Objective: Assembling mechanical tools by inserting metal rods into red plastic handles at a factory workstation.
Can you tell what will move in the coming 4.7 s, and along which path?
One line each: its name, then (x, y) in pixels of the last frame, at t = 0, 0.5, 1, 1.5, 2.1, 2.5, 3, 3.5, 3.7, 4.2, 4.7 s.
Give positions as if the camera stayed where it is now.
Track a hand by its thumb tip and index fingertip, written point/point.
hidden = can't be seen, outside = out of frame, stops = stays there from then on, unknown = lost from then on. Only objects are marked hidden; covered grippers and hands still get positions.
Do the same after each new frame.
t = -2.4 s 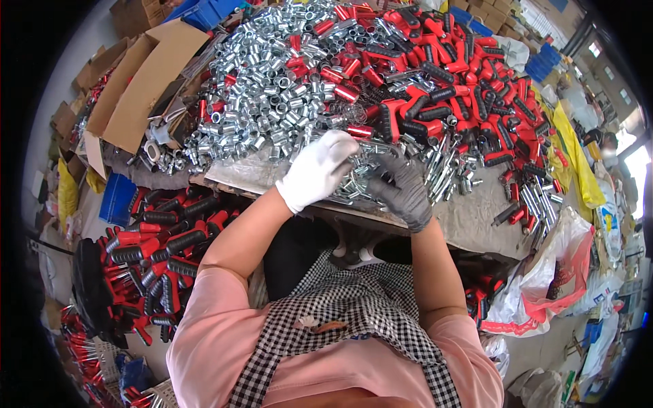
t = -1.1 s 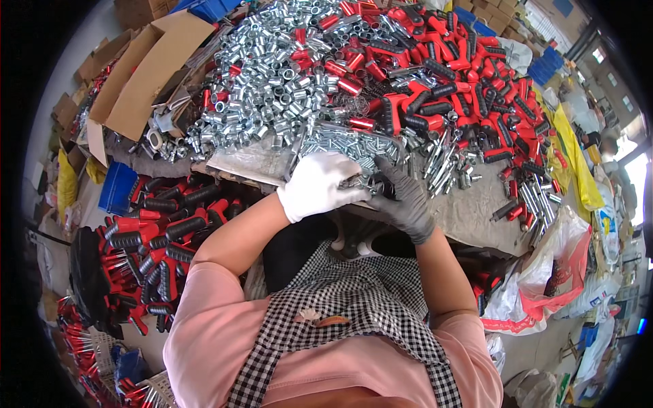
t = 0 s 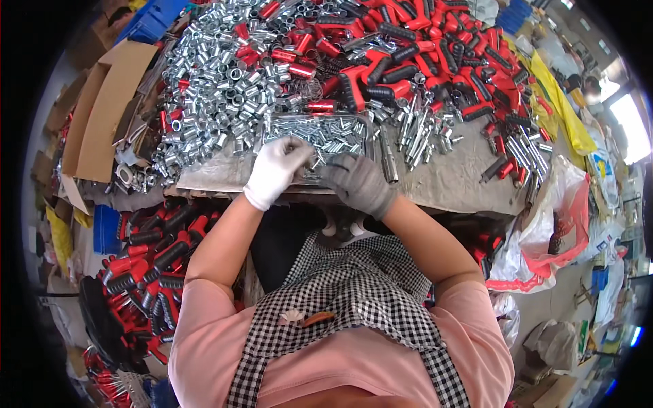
slotted steel inner shaft: (389, 161) (390, 154) (392, 148) (382, 196) (376, 216) (405, 184) (411, 159) (414, 165) (410, 189) (394, 217) hidden
steel outer barrel tube: hidden hidden hidden hidden hidden hidden hidden (386, 68) (370, 154) (328, 191) (346, 242)
left hand: (308, 149)/(308, 154) (293, 151)/(292, 129) (294, 163)/(289, 155) (328, 185)/(328, 171) (370, 226)/(373, 220) (404, 178)/(403, 167) (366, 43)/(355, 41) (390, 59)/(380, 43) (355, 128)/(352, 124) (303, 179)/(309, 175) (338, 223)/(350, 235)
right hand: (329, 184)/(322, 169) (348, 165)/(351, 140) (384, 167)/(395, 140) (397, 219)/(393, 200) (395, 229)/(385, 205) (398, 207)/(405, 182) (408, 180)/(410, 167) (411, 185)/(415, 171) (408, 207)/(417, 191) (398, 231)/(405, 216) (347, 265)/(353, 216)

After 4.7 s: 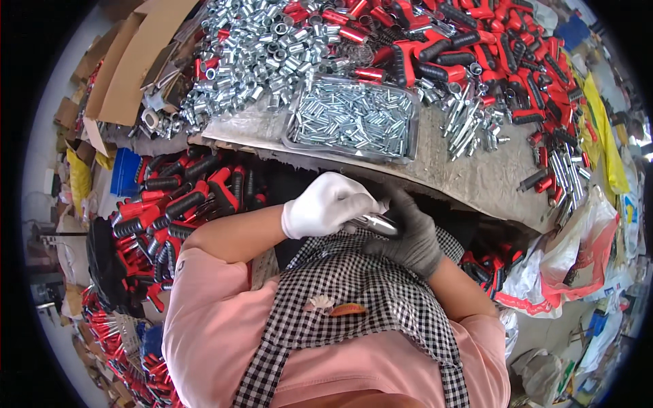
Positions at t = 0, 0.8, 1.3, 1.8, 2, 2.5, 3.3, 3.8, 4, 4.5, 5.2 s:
steel outer barrel tube: (371, 221) (400, 196) (394, 220) (396, 216) (386, 220) (393, 225) (408, 231) (414, 252) (413, 253) (399, 247) (501, 196)
left hand: (367, 200)/(377, 215) (374, 127)/(377, 122) (383, 186)/(385, 195) (383, 215)/(381, 202) (381, 232)/(377, 212) (385, 237)/(385, 215) (391, 240)/(400, 218) (380, 250)/(394, 241) (365, 248)/(384, 237) (370, 250)/(383, 231) (435, 200)/(438, 158)
right hand: (367, 245)/(384, 195) (402, 220)/(408, 196) (386, 236)/(407, 195) (396, 231)/(411, 204) (393, 234)/(408, 211) (397, 236)/(405, 213) (418, 251)/(436, 223) (426, 263)/(443, 244) (426, 263)/(442, 247) (405, 266)/(408, 237) (491, 230)/(496, 207)

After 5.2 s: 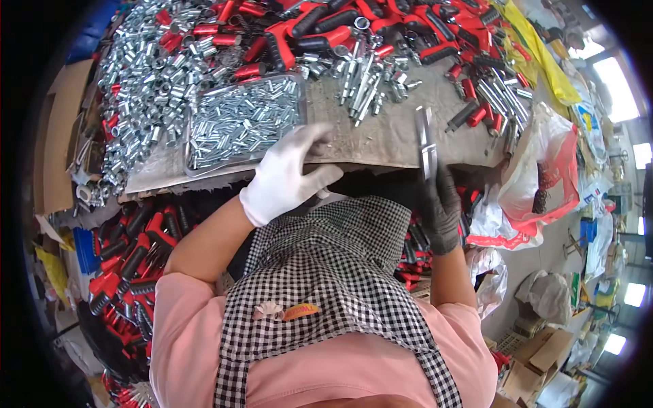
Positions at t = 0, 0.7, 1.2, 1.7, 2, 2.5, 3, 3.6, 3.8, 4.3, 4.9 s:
steel outer barrel tube: (426, 145) (403, 161) (343, 207) (361, 198) (391, 159) (396, 161) (315, 182) (281, 221) (270, 239) (263, 244) (255, 231)
red metal sleeve: (384, 51) (384, 51) (384, 51) (384, 51) (384, 51) (397, 43) (270, 140) (261, 171) (258, 189) (255, 192) (248, 182)
left hand: (340, 177)/(332, 130) (339, 200)/(334, 162) (326, 218)/(323, 204) (347, 203)/(347, 187) (413, 103)/(414, 92) (406, 43)/(395, 29) (262, 139)/(261, 113) (245, 169)/(270, 134) (243, 193)/(278, 158) (270, 220)/(278, 215) (268, 203)/(267, 209)
right hand: (425, 184)/(425, 158) (411, 187)/(421, 160) (360, 224)/(357, 186) (379, 220)/(371, 195) (398, 200)/(395, 174) (406, 201)/(395, 175) (338, 218)/(321, 199) (299, 227)/(269, 217) (286, 243)/(266, 228) (289, 62)/(294, 47) (277, 30)/(280, 20)

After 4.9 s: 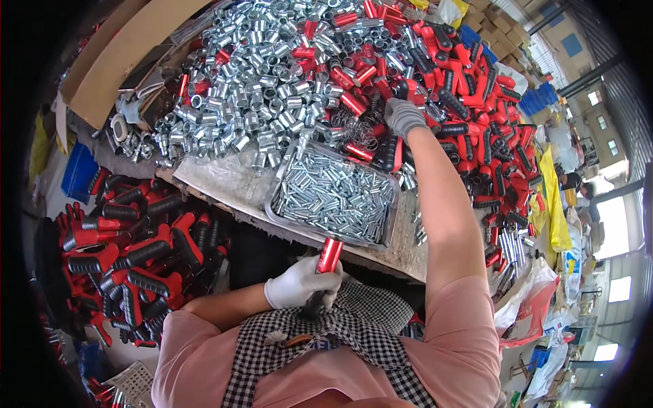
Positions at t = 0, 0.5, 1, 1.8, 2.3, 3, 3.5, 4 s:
steel outer barrel tube: (316, 299) (310, 301) hidden hidden hidden (290, 263) hidden hidden
red metal sleeve: (329, 256) (317, 253) (321, 244) (346, 269) (342, 262) (343, 281) (339, 322) (356, 291)
red and black pistol-grip handle: (389, 153) (389, 153) (389, 153) (389, 153) (389, 153) (407, 299) (395, 324) (406, 303)
dark coil spring: hidden hidden (398, 121) (371, 264) (369, 254) hidden hidden hidden
left hand: (340, 283)/(334, 285) (331, 277)/(327, 280) (332, 264)/(328, 269) (344, 285)/(335, 272) (357, 280)/(343, 261) (326, 278)/(324, 270) (315, 342)/(310, 335) (325, 297)/(330, 285)
right hand: (384, 117)/(389, 108) (400, 138)/(405, 128) (412, 126)/(407, 121) (367, 262)/(364, 249) (405, 205)/(447, 178) (399, 307)/(391, 282) (383, 332)/(369, 326) (387, 308)/(380, 299)

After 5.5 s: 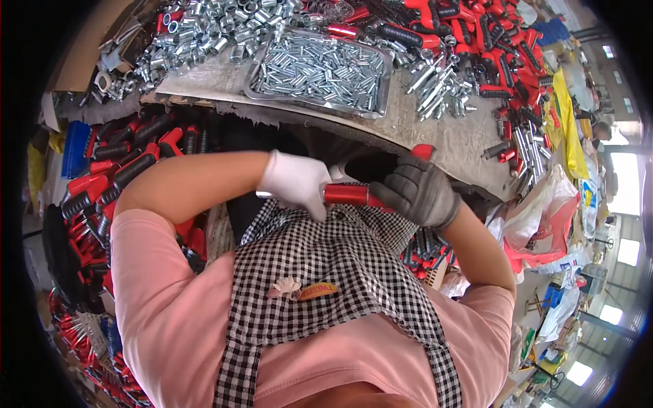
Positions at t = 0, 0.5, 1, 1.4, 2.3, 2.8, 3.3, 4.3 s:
steel outer barrel tube: (286, 194) (289, 135) (297, 61) (289, 60) (343, 156) (333, 155) stops
red metal sleeve: (346, 195) (341, 190) (323, 120) (300, 147) hidden hidden hidden hidden
red and black pistol-grip handle: (404, 187) (393, 193) (336, 170) (308, 183) hidden hidden hidden hidden
thin steel rod: hidden hidden hidden hidden (384, 140) (350, 152) stops
left hand: (318, 203)/(315, 193) (315, 190)/(309, 184) (276, 48)/(290, 38) (319, 76)/(300, 99) (356, 170)/(361, 150) (352, 171)/(351, 148) (348, 168)/(347, 153) (352, 167)/(350, 155)
right hand: (375, 201)/(373, 181) (376, 200)/(366, 174) (329, 170)/(342, 131) (310, 196)/(312, 145) (399, 139)/(391, 127) (376, 131)/(370, 111) (418, 79)/(426, 67) (429, 50)/(414, 49)

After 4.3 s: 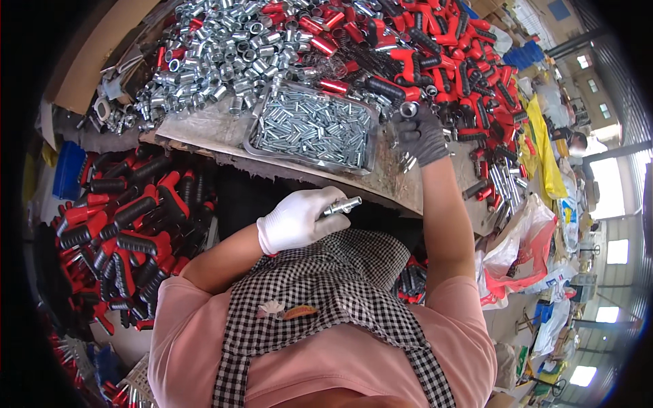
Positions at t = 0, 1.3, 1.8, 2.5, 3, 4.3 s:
steel outer barrel tube: (326, 211) (324, 223) (324, 224) (292, 211) (270, 203) hidden
red and black pistol-grip handle: hidden (252, 231) (252, 232) (259, 233) (351, 234) hidden
thin steel rod: (346, 205) (367, 215) (368, 216) (362, 215) (225, 176) hidden
short steel end cap: (408, 109) (351, 218) (351, 220) (343, 218) (236, 182) hidden
left hand: (344, 221)/(342, 209) (338, 242)/(334, 220) (339, 242)/(332, 222) (338, 236)/(331, 216) (262, 182)/(272, 184) (328, 225)/(325, 225)
right hand: (411, 103)/(398, 102) (360, 210)/(353, 175) (365, 222)/(360, 178) (342, 231)/(342, 204) (343, 254)/(334, 227) (319, 215)/(319, 204)

